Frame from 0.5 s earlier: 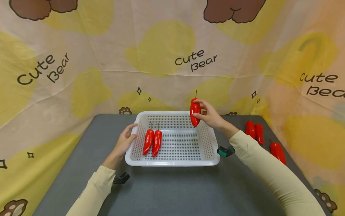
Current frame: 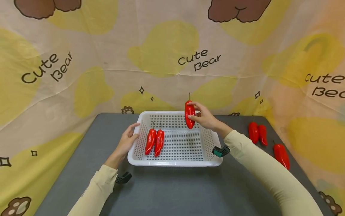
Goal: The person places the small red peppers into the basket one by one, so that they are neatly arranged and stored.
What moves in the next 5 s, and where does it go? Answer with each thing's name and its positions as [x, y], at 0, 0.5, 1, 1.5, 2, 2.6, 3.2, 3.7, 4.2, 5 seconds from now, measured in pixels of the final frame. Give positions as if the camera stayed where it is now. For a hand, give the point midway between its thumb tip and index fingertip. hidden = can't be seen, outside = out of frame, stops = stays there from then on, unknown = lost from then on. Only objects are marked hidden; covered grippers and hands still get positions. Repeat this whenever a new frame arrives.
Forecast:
small red pepper: [190, 115] [183, 118] [178, 125] [172, 137] [171, 143] stops
right hand: [186, 111] [179, 115] [174, 123] [167, 135] [164, 138] [163, 138] [168, 132] [179, 125] [192, 118] [216, 111]

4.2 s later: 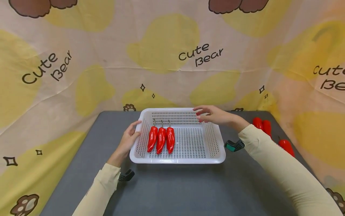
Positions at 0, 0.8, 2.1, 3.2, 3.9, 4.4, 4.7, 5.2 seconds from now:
small red pepper: [258, 125] [258, 125] [258, 125] [258, 125] [256, 129] [254, 129] [253, 129] [249, 131]
right hand: [193, 115] [218, 108] [245, 115] [258, 119] [254, 122] [249, 122] [249, 124] [248, 128]

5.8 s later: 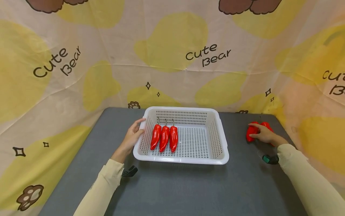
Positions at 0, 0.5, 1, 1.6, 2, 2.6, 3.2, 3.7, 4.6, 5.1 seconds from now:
small red pepper: [252, 131] [251, 132] [246, 127] [238, 119] [229, 119] [214, 125] [200, 132] [192, 136] [187, 136] [183, 137]
right hand: [248, 130] [247, 130] [242, 123] [235, 116] [224, 117] [209, 124] [194, 131] [186, 135] [182, 136] [179, 136]

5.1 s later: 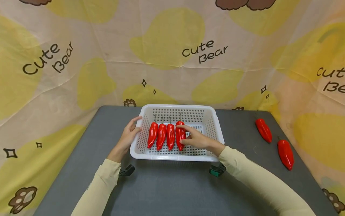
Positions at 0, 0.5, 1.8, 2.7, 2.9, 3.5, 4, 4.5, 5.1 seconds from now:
right hand: [176, 134] [176, 133] [176, 138] [177, 132] [178, 131] [181, 128] [201, 117] [224, 110] [252, 109]

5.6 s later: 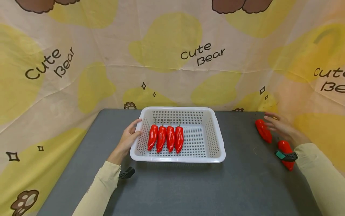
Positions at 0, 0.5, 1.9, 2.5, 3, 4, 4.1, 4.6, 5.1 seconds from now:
small red pepper: [264, 131] [264, 131] [259, 128] [248, 123] [240, 121] [222, 118] [220, 118] [210, 121] [204, 123]
right hand: [261, 115] [265, 123] [257, 129] [247, 122] [239, 121] [222, 120] [220, 121] [210, 124] [204, 127]

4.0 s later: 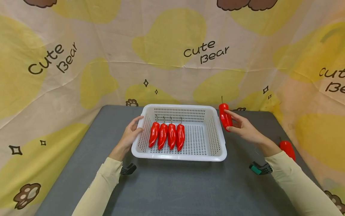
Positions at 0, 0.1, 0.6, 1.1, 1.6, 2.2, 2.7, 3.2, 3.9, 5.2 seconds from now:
small red pepper: [225, 117] [224, 117] [213, 120] [207, 122] [200, 123] [192, 129] [182, 140] [184, 136] [188, 126] [193, 133]
right hand: [224, 119] [222, 120] [212, 123] [205, 125] [198, 127] [190, 132] [190, 132] [193, 132] [192, 128] [190, 135]

